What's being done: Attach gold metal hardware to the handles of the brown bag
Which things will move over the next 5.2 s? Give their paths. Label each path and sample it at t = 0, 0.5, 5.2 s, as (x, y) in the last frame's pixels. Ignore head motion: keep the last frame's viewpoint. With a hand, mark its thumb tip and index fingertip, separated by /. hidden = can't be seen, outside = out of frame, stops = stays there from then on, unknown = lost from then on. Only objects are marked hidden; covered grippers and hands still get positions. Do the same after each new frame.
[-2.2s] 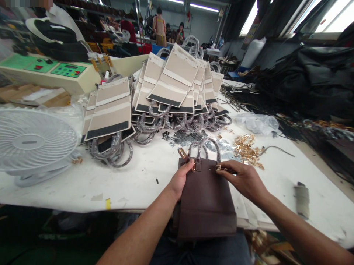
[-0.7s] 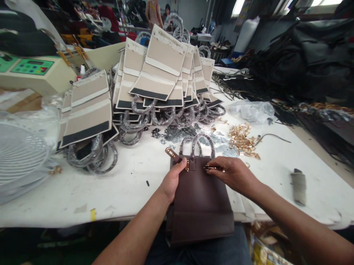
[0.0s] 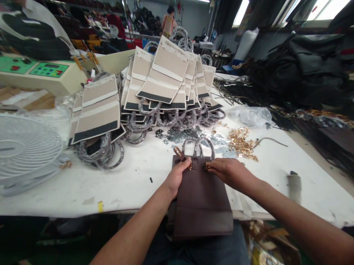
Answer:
brown bag panel with handle and beige lining: (202, 197) (203, 198) (240, 192)
left hand: (192, 159)/(201, 162) (193, 160)/(200, 160) (196, 186)/(176, 147)
right hand: (210, 170)/(206, 169) (209, 171)/(206, 170) (277, 199)/(256, 166)

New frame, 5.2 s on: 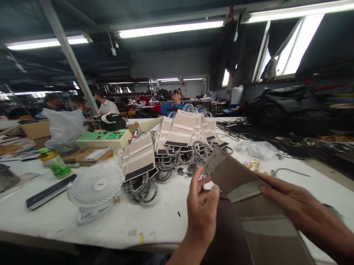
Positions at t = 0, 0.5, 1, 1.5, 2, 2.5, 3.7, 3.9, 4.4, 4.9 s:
brown bag panel with handle and beige lining: (257, 210) (184, 168) (150, 149) stops
brown bag panel with handle and beige lining: (226, 236) (226, 236) (220, 198) (247, 211) (245, 219) (235, 220) (216, 228) (215, 230) (212, 230) (220, 223)
small gold metal fitting: hidden hidden hidden (272, 183) (279, 190) (236, 195) (204, 198) (203, 200) (203, 201) (199, 197)
left hand: (213, 186)/(200, 170) (185, 204)/(183, 206) unknown

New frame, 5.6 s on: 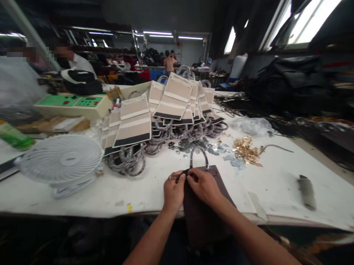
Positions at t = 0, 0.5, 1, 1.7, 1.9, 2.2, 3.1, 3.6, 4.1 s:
brown bag panel with handle and beige lining: (206, 206) (204, 206) (204, 199) (211, 202) (211, 202) (212, 204) stops
small gold metal fitting: hidden hidden hidden hidden hidden (258, 163) (211, 169) (216, 169) hidden
left hand: (184, 174)/(186, 172) (183, 174)/(186, 173) (183, 170)/(176, 165) (204, 175)/(204, 170) (204, 174)/(202, 176) (204, 172)/(205, 169) (205, 169)/(210, 166) (214, 165)/(217, 165) (223, 161)/(222, 164)
right hand: (189, 176)/(187, 176) (188, 175)/(189, 177) (230, 163)/(227, 164) (260, 166)/(258, 165) (254, 165)/(255, 166) (259, 167)/(257, 166) (215, 169)/(210, 170) (218, 169)/(218, 174) (215, 176)/(212, 176)

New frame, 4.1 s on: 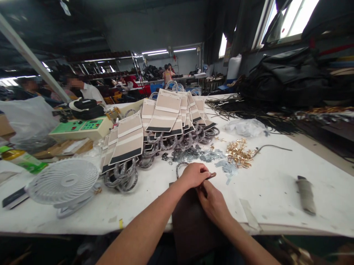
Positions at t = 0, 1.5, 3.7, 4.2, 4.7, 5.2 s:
brown bag panel with handle and beige lining: (198, 219) (213, 243) outside (204, 209) (195, 188) (197, 207)
small gold metal fitting: hidden (227, 202) (225, 231) hidden hidden hidden
small gold metal fitting: hidden hidden hidden hidden (210, 146) (194, 171)
left hand: (209, 171)/(208, 174) (212, 204)/(211, 173) (228, 240)/(244, 218) (194, 192)/(202, 177) (199, 202)/(203, 195) (192, 192)/(188, 176)
right hand: (200, 188)/(198, 188) (230, 206)/(221, 196) unknown

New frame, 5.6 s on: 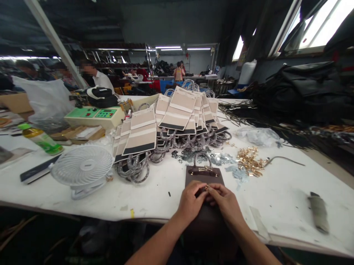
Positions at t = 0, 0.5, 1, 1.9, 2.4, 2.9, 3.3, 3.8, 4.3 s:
brown bag panel with handle and beige lining: (208, 210) (208, 210) (208, 210) (208, 210) (208, 210) (207, 205) (209, 206) (210, 198) (207, 200)
small gold metal fitting: (206, 188) (207, 186) (208, 187) (209, 187) (207, 184) (208, 189) (210, 187) (207, 172) (208, 168)
left hand: (206, 192)/(209, 186) (206, 187)/(208, 186) (208, 187)/(211, 187) (209, 191)/(211, 188) (207, 187)/(209, 182) (198, 178)/(190, 165) (201, 164)/(192, 161) (194, 164)/(204, 168) (189, 164)/(199, 169)
right hand: (209, 187)/(208, 187) (208, 188)/(209, 190) (210, 189)/(211, 192) (212, 184)/(211, 192) (210, 188)/(207, 183) (210, 187)/(208, 190) (212, 187)/(210, 190) (210, 173)/(207, 173) (210, 169)/(206, 167)

